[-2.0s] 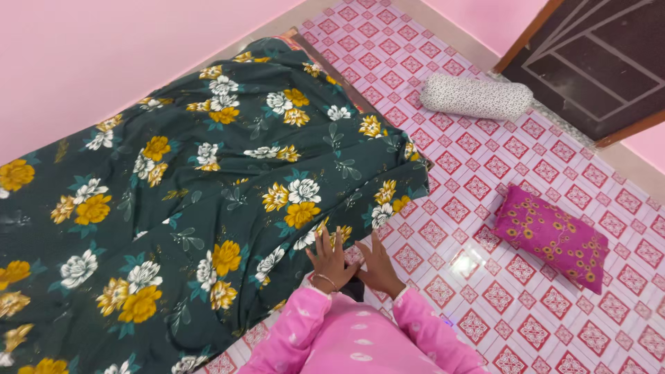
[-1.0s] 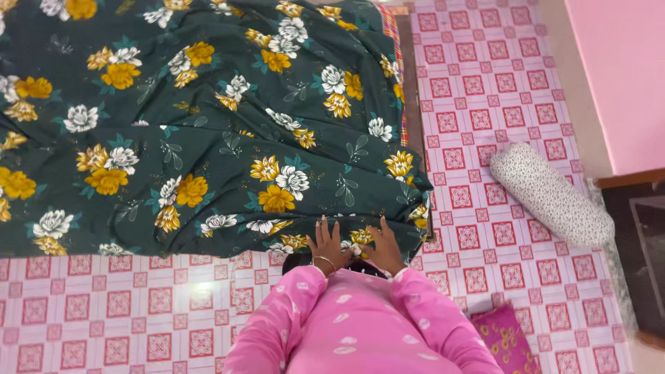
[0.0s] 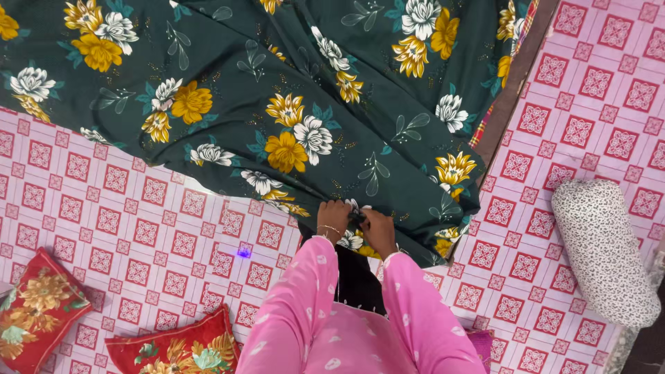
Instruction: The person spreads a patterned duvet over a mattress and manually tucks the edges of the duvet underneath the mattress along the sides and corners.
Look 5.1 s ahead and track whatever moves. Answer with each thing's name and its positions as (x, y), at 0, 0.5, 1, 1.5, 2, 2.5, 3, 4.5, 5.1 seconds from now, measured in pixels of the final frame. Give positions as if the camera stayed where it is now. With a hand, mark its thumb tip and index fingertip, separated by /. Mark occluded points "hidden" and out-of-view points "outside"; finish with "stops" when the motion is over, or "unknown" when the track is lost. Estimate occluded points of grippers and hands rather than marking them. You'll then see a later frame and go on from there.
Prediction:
dark green floral duvet: (229, 62) (220, 57) (237, 51) (265, 68) stops
left hand: (349, 216)/(348, 209) (353, 238)/(345, 237) (395, 239)/(390, 233) (451, 237)/(427, 202) (535, 212)/(496, 192) (584, 219)/(535, 209) (636, 178)/(583, 171) outside outside
right hand: (359, 226)/(359, 212) (371, 234)/(374, 223) (392, 234)/(391, 222) (427, 234)/(432, 221) (515, 217)/(512, 194) (570, 228)/(552, 203) (623, 189)/(604, 166) outside outside

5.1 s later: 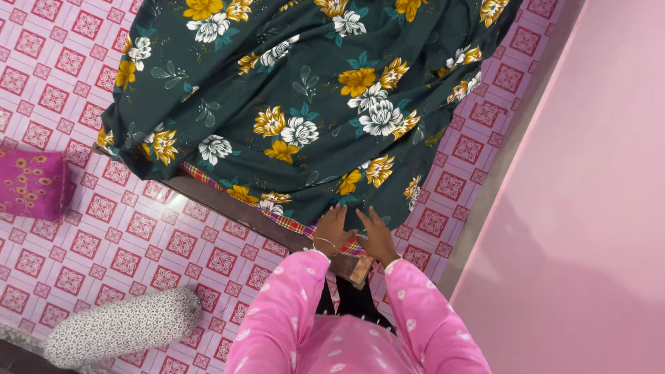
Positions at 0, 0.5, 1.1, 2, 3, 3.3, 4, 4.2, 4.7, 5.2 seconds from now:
dark green floral duvet: (301, 62) (299, 74) (287, 62) (325, 59) outside (302, 5) stops
left hand: (358, 232)/(343, 204) (346, 229)/(340, 213) (361, 254)/(356, 253) (424, 302)/(433, 296) (333, 252)/(336, 242) (313, 261)/(319, 255) (229, 288)/(238, 275) (199, 291)/(206, 279) (136, 265)/(151, 250) (113, 221)/(126, 207)
right hand: (356, 239)/(358, 210) (358, 225)/(355, 206) (361, 253)/(360, 249) (383, 268)/(385, 266) (328, 245)/(329, 238) (309, 259)/(312, 245) (222, 288)/(226, 271) (190, 294)/(192, 277) (125, 259)/(133, 243) (99, 219)/(112, 204)

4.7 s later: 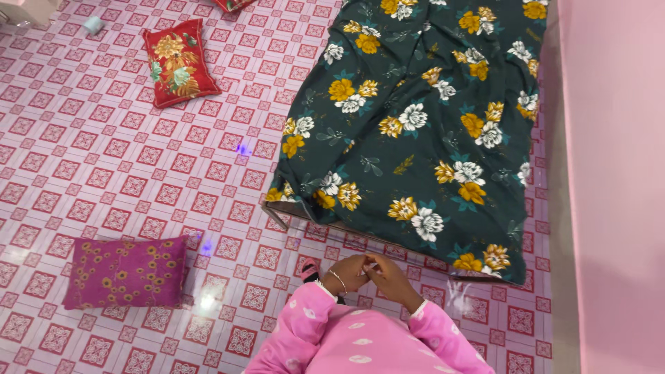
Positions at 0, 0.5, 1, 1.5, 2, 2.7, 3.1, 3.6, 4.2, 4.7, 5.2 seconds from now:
dark green floral duvet: (426, 83) (426, 83) (426, 83) (426, 83) (426, 83) (426, 83) (426, 83) (426, 83) (405, 133) (412, 126) (418, 115)
left hand: (371, 275)/(376, 262) (335, 244)/(338, 234) (326, 219)/(331, 211) (317, 221)/(323, 211) (274, 236)/(285, 226) (288, 243)/(296, 230) (299, 231)/(306, 217) (315, 216)/(323, 202) (318, 212)/(323, 204) (314, 193)/(309, 185) (310, 185)/(306, 187)
right hand: (364, 268)/(362, 256) (332, 240)/(333, 230) (324, 210)/(324, 197) (319, 216)/(322, 205) (281, 231)/(287, 223) (294, 236)/(299, 228) (305, 228)/(309, 219) (322, 209)/(325, 200) (322, 208)/(325, 199) (325, 200)/(333, 194) (326, 200)/(338, 189)

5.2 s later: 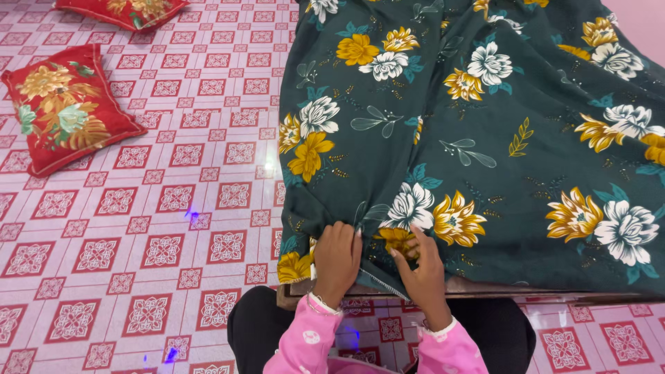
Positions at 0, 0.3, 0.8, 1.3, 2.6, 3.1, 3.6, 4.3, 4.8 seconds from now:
dark green floral duvet: (462, 93) (464, 92) (469, 89) (465, 81) (461, 87) (464, 67) (465, 66) (470, 69) (471, 76)
left hand: (359, 233)/(352, 239) (323, 238)/(325, 245) (302, 252)/(309, 264) (282, 270)/(285, 275) (320, 252)/(319, 239) (314, 237)/(297, 236) (299, 240)/(286, 236) (340, 217)/(330, 225) (328, 236)/(316, 245)
right hand: (393, 252)/(412, 226) (396, 255)/(409, 223) (405, 251)/(405, 232) (399, 264)/(401, 234) (417, 249)/(420, 257) (413, 248)/(417, 257) (403, 264)/(416, 272) (410, 233)/(425, 229) (399, 245)/(413, 250)

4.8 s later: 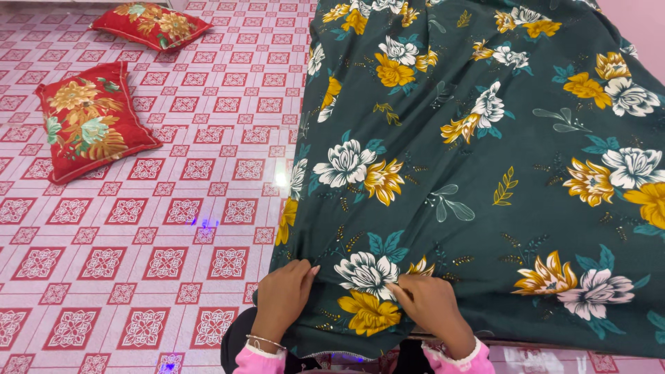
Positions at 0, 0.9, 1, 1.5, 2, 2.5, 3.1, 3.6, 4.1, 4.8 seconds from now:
dark green floral duvet: (473, 119) (470, 139) (470, 136) (468, 142) (467, 145) (464, 142) (464, 158) (462, 160) (455, 155) (459, 152)
left hand: (315, 270)/(303, 277) (329, 286)/(311, 289) (325, 283)/(312, 288) (322, 298)/(309, 304) (330, 298)/(313, 306) (330, 295)/(315, 290) (336, 297)/(320, 300) (316, 301)/(296, 289) (326, 308)/(303, 282) (370, 301)/(354, 269)
right hand: (389, 287)/(403, 294) (407, 328)/(409, 301) (406, 320)/(413, 307) (414, 320)/(422, 320) (418, 319)/(427, 319) (433, 290)/(450, 294) (458, 299)/(470, 316) (350, 346)/(354, 305) (389, 344)/(388, 300) (407, 306)/(416, 284)

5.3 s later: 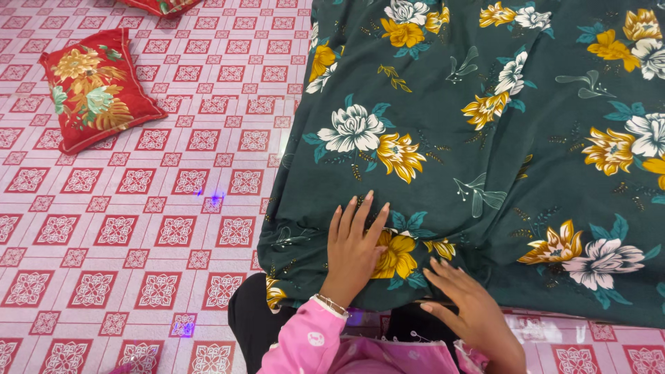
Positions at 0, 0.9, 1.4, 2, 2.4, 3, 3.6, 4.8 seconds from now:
dark green floral duvet: (488, 104) (488, 104) (489, 96) (486, 104) (480, 105) (476, 114) (473, 115) (488, 130)
left hand: (381, 249)/(384, 211) (386, 221)/(391, 206) (386, 221)/(394, 205) (332, 232)/(333, 198) (332, 224)/(336, 201) (318, 243)/(324, 216) (335, 256)/(329, 222) (459, 263)/(476, 243)
right hand: (427, 305)/(430, 267) (406, 247)/(408, 233) (380, 277)/(384, 249) (344, 292)/(349, 250) (327, 270)/(342, 235) (402, 279)/(412, 254) (447, 282)/(458, 273) (466, 289)/(489, 278)

